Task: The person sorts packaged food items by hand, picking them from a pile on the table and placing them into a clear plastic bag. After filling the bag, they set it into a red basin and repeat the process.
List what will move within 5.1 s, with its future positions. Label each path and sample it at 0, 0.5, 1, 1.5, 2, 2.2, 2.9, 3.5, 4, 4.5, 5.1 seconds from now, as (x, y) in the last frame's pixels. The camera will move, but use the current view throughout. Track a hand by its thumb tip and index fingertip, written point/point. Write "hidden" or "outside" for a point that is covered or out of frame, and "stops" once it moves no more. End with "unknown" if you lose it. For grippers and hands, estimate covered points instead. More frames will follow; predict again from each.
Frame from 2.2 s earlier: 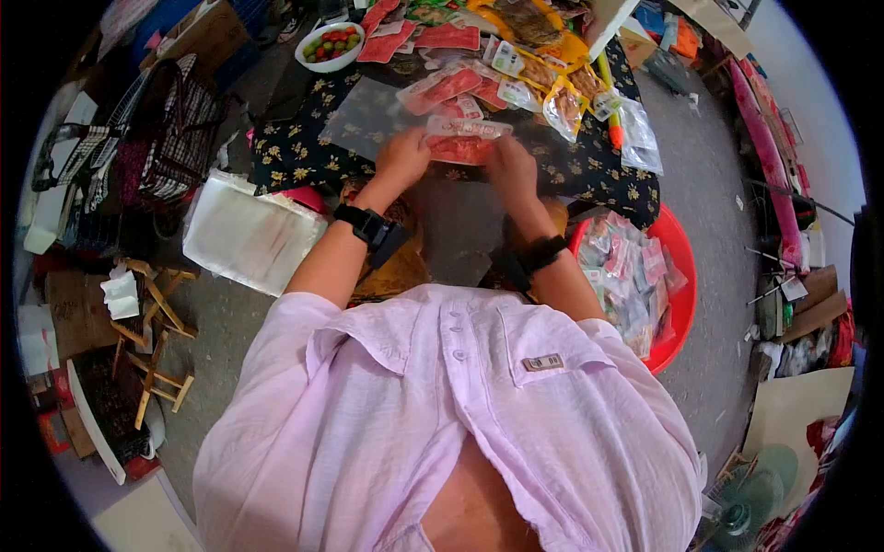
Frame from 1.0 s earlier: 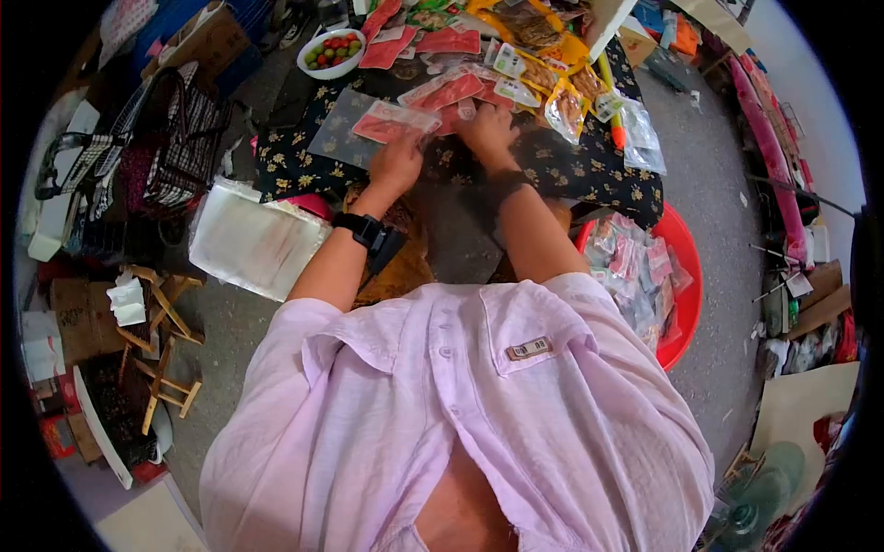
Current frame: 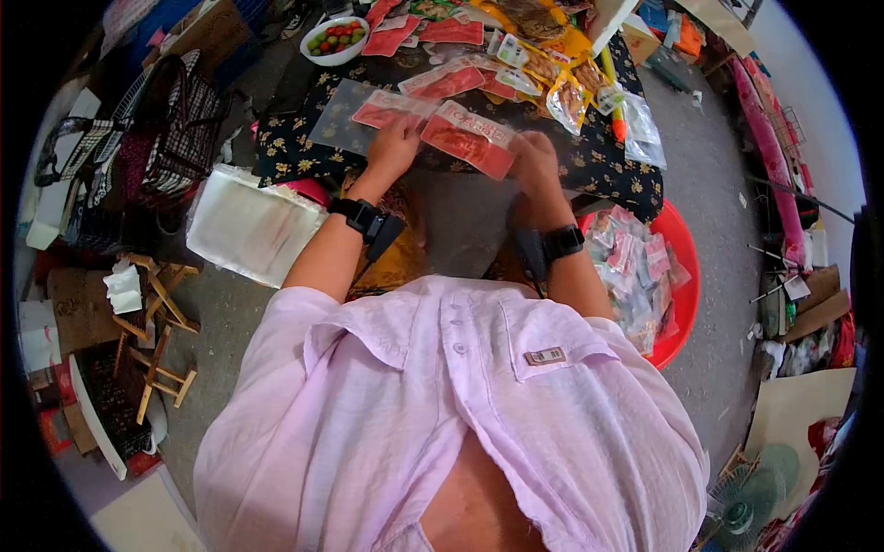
clear plastic bag: (365, 120) (368, 119) (368, 120) (374, 121) (374, 120) (397, 120) (467, 176) (610, 224) (639, 269) (632, 240) hidden
red snack packet: (391, 110) (393, 111) (395, 112) (394, 115) (395, 116) (404, 118) (475, 174) (612, 233) hidden hidden hidden
red snack packet: (470, 139) (442, 145) (399, 144) (367, 133) (364, 131) (390, 122) (463, 183) (606, 235) hidden hidden hidden
left hand: (414, 130)/(410, 121) (425, 128)/(419, 126) (419, 136)/(414, 133) (416, 156)/(415, 141) (392, 154)/(391, 150) (381, 134)/(379, 126) (432, 149)/(439, 150) (432, 179)/(436, 176) (372, 182)/(370, 180) (369, 186)/(369, 183) (291, 228)/(286, 221)
right hand: (516, 134)/(517, 137) (465, 129)/(465, 131) (441, 134)/(442, 137) (428, 136)/(427, 130) (441, 124)/(434, 118) (450, 115)/(446, 110) (517, 175)/(514, 153) (636, 238)/(637, 231) (651, 280)/(650, 280) (661, 239)/(660, 238) (585, 235)/(585, 230)

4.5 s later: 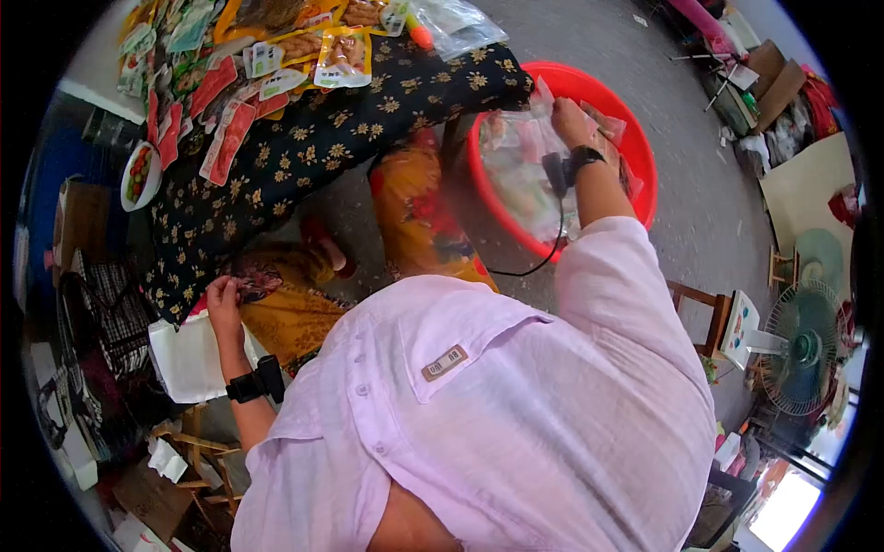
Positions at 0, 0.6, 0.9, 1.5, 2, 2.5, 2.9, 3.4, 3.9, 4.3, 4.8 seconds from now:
clear plastic bag: hidden hidden hidden hidden hidden (226, 315) (241, 300) (244, 300) (249, 299) stops
left hand: (230, 282)/(230, 277) (218, 343)/(213, 340) (221, 359)/(209, 358) (217, 358)/(208, 358) (217, 359)/(219, 359) (235, 321)/(241, 319) (265, 295)/(270, 298) (274, 297)/(276, 295) (282, 293)/(284, 294) (278, 290)/(280, 291) (287, 287)/(281, 289)
right hand: (555, 111)/(555, 111) (451, 172)/(450, 165) (402, 180)/(399, 169) (384, 189)/(377, 179) (373, 194)/(366, 187) (255, 277)/(261, 269) (264, 284)/(269, 285) (279, 294)/(280, 289) (279, 284)/(281, 286) stops

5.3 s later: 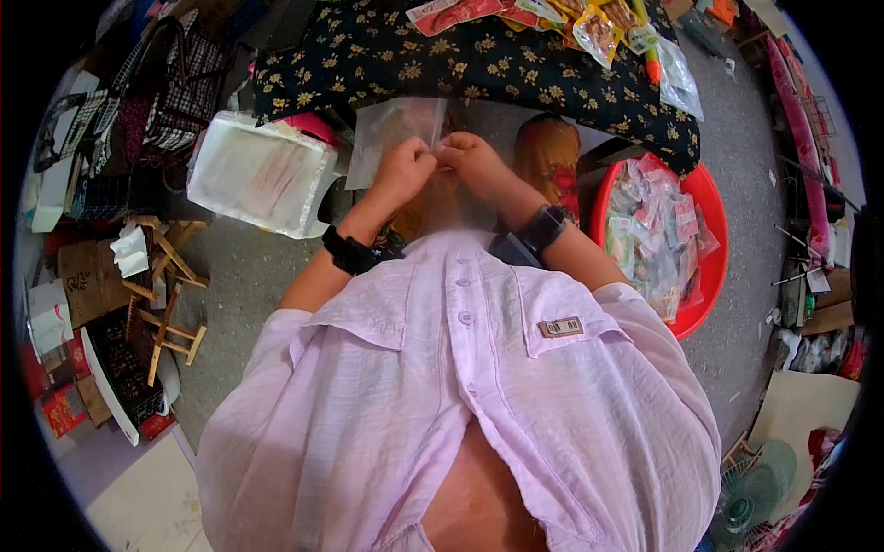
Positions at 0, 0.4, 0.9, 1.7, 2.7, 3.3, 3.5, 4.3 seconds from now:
clear plastic bag: (396, 137) (408, 135) (408, 135) (407, 135) (364, 95) outside (346, 26) (339, 35)
red snack packet: (454, 14) (454, 14) (454, 14) (454, 14) (454, 14) (454, 14) (458, 10) (426, 26)
left hand: (431, 156)/(427, 158) (426, 154)/(429, 159) (433, 161)/(431, 159) (428, 161)/(430, 144) (391, 100)/(387, 102) (348, 13)/outside (386, 41)/(382, 36) (396, 48)/(395, 47)
right hand: (437, 147)/(434, 154) (440, 147)/(435, 151) (441, 154)/(438, 156) (443, 157)/(441, 156) (392, 113)/(390, 111) (410, 35)/(406, 43) (423, 31)/(429, 34) (453, 10)/(454, 11)

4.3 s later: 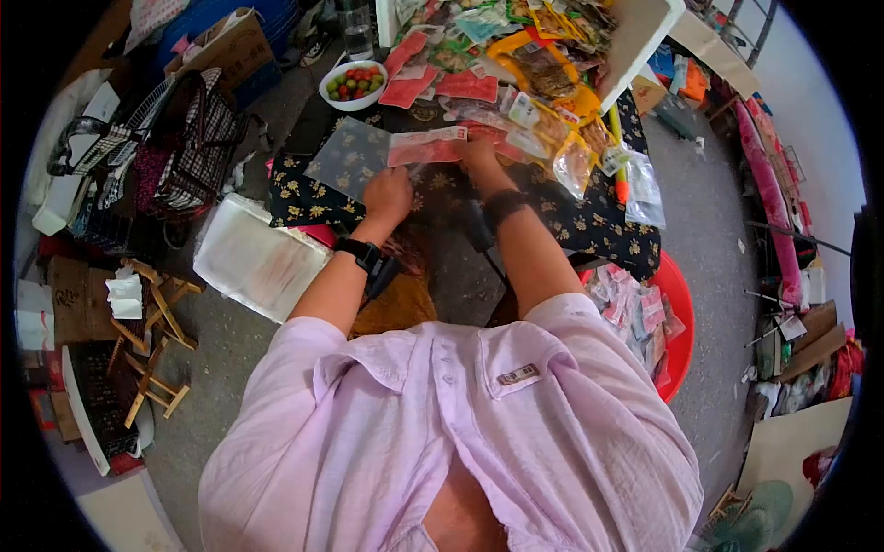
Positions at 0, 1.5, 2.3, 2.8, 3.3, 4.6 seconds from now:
clear plastic bag: (355, 160) (400, 177) (393, 171) (393, 172) (388, 173) (401, 184)
red snack packet: (427, 146) (436, 178) (409, 162) (410, 162) (408, 161) (418, 168)
red snack packet: (503, 145) (503, 145) (491, 140) (474, 147) (464, 158) (411, 201)
left hand: (403, 180)/(402, 179) (450, 195)/(449, 189) (441, 195)/(437, 188) (437, 196)/(438, 187) (434, 201)/(431, 193) (452, 202)/(445, 202)
right hand: (453, 141)/(453, 140) (466, 192)/(463, 191) (510, 158)/(513, 156) (496, 167)/(496, 169) (490, 168)/(490, 169) (459, 212)/(461, 217)

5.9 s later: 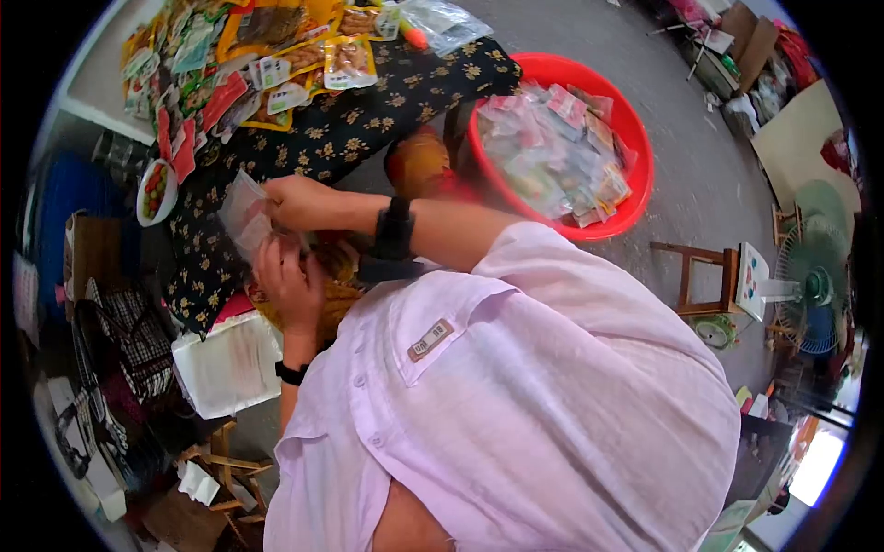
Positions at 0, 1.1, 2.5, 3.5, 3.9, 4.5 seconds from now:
clear plastic bag: (251, 218) (557, 110) hidden hidden hidden hidden
clear plastic bag: hidden hidden hidden (222, 378) (241, 310) (272, 276)
left hand: (306, 255)/(295, 241) (292, 278)/(282, 273) (244, 371)/(228, 374) (224, 382)/(225, 384) (264, 300)/(269, 303) (292, 267)/(298, 268)
right hand: (266, 210)/(271, 206) (569, 131)/(572, 124) (414, 168)/(411, 153) (404, 169)/(403, 156) (304, 239)/(307, 233) (294, 255)/(297, 259)

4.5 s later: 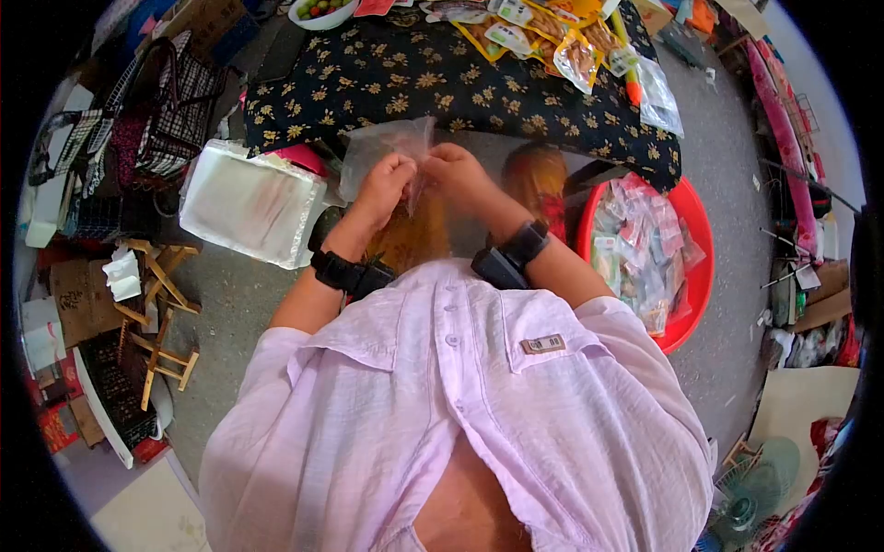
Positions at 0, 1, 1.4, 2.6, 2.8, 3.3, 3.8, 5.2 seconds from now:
clear plastic bag: (385, 156) (409, 67) outside (406, 60) (407, 62) (414, 59) (411, 58) (401, 53)
yellow snack pouch: (576, 61) (576, 61) (578, 56) (526, 87) (506, 96) (468, 81) (448, 67) (429, 64)
yellow snack pouch: (535, 18) (535, 18) (535, 18) (535, 18) (535, 18) (535, 18) (535, 18) (573, 21)
left hand: (410, 165)/(414, 170) (450, 76)/(446, 71) outside (455, 80)/(452, 80) (461, 80)/(454, 79) (469, 81)/(464, 77) (466, 86)/(464, 79) (461, 94)/(455, 81)
right hand: (423, 157)/(420, 163) (481, 73)/(476, 73) (562, 82)/(592, 58) (559, 96)/(557, 82) (537, 93)/(532, 87) (482, 93)/(482, 80) (483, 84)/(479, 81) (573, 31)/(568, 18)

